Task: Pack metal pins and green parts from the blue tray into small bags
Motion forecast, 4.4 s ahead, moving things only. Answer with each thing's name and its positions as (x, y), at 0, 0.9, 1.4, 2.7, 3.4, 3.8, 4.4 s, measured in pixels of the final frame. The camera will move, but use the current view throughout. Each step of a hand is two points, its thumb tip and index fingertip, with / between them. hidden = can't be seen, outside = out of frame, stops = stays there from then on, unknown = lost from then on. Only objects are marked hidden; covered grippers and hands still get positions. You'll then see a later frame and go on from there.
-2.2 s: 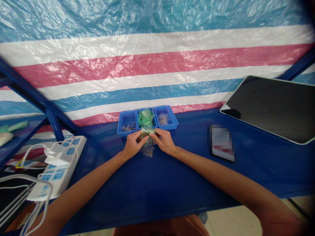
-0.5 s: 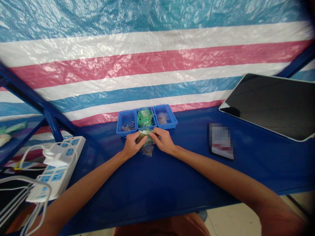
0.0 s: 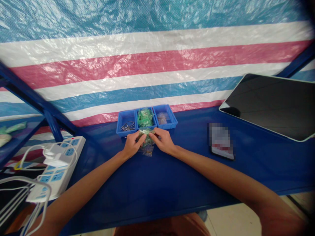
small clear bag of green parts: (146, 132) (146, 132) (146, 132) (146, 134) (146, 132) (147, 129) (148, 116)
left hand: (145, 136)/(144, 142) (146, 135)/(145, 139) (146, 135)/(145, 139) (144, 135)/(142, 129) (143, 134)/(143, 132) (144, 135)/(139, 125) (140, 132)/(141, 129)
right hand: (151, 134)/(154, 140) (149, 134)/(154, 139) (149, 134)/(153, 139) (150, 135)/(150, 131) (151, 134)/(148, 132) (152, 131)/(152, 133) (156, 120)/(154, 123)

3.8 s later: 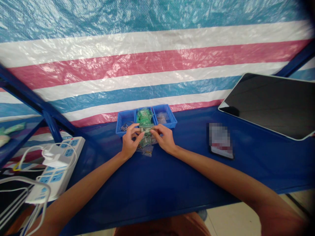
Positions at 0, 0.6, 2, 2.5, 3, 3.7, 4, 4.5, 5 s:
small clear bag of green parts: (147, 129) (148, 116) (143, 116) stops
left hand: (143, 135)/(138, 125) (140, 132)/(141, 129) (138, 133)/(140, 135) (141, 133)/(142, 128) (142, 133)/(143, 132) stops
right hand: (152, 131)/(151, 133) (155, 120)/(154, 123) (152, 141)/(152, 137) (150, 132)/(152, 132) (150, 133)/(151, 135) (149, 134)/(149, 134) (150, 131)/(150, 135) (149, 133)/(147, 132) (150, 133)/(148, 135)

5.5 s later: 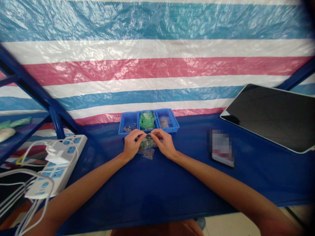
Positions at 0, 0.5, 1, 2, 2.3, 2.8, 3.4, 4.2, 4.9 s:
left hand: (146, 136)/(146, 137) (146, 137)/(147, 136) (141, 134)/(144, 130) (144, 136)/(145, 133) (146, 137)/(146, 133) (144, 135)/(145, 136) (142, 136)/(143, 135) (144, 135)/(145, 134) (143, 135)/(146, 132)

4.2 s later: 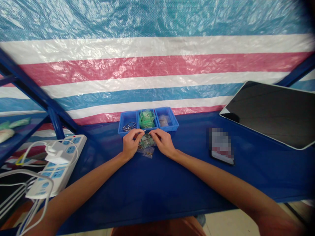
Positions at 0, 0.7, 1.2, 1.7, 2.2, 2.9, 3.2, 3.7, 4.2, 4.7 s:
left hand: (144, 134)/(144, 132) (143, 134)/(145, 131) (145, 134)/(145, 134) (145, 136)/(145, 136) (144, 135)/(144, 139) (143, 135)/(143, 135) (143, 134)/(146, 130) (143, 135)/(144, 132) (144, 135)/(145, 133) (142, 134)/(140, 143)

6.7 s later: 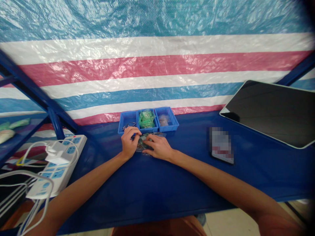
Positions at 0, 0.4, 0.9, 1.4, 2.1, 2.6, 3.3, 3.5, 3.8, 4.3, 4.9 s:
small clear bag of green parts: (144, 140) (144, 140) (148, 135) stops
left hand: (139, 133)/(141, 136) (140, 134)/(142, 137) (143, 133)/(144, 128) (146, 135)/(144, 126) (145, 136)/(141, 126) (143, 135)/(142, 131) (146, 137)/(147, 132) (146, 136)/(146, 133) (145, 136)/(145, 134) (143, 135)/(142, 133) (145, 137)/(147, 132)
right hand: (143, 153)/(144, 145) (145, 147)/(145, 146) (154, 135)/(151, 136) (156, 133)/(153, 132) (152, 135)/(155, 140) (153, 134)/(150, 129) (153, 134)/(150, 132) (152, 135)/(152, 138) (152, 136)/(150, 136) (154, 135)/(153, 129) (155, 134)/(152, 131)

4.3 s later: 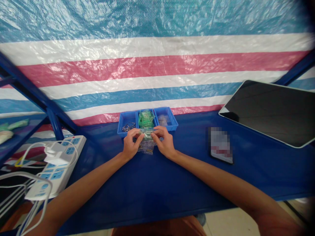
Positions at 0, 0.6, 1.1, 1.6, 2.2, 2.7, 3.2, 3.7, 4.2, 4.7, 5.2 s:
right hand: (153, 135)/(152, 129) (154, 134)/(151, 131) (152, 135)/(150, 130) (152, 136)/(150, 135) (151, 136)/(150, 136) (154, 135)/(152, 128) (154, 135)/(149, 131) (150, 138)/(150, 139) (152, 137)/(152, 142) (151, 136)/(149, 132) (154, 131)/(153, 129)

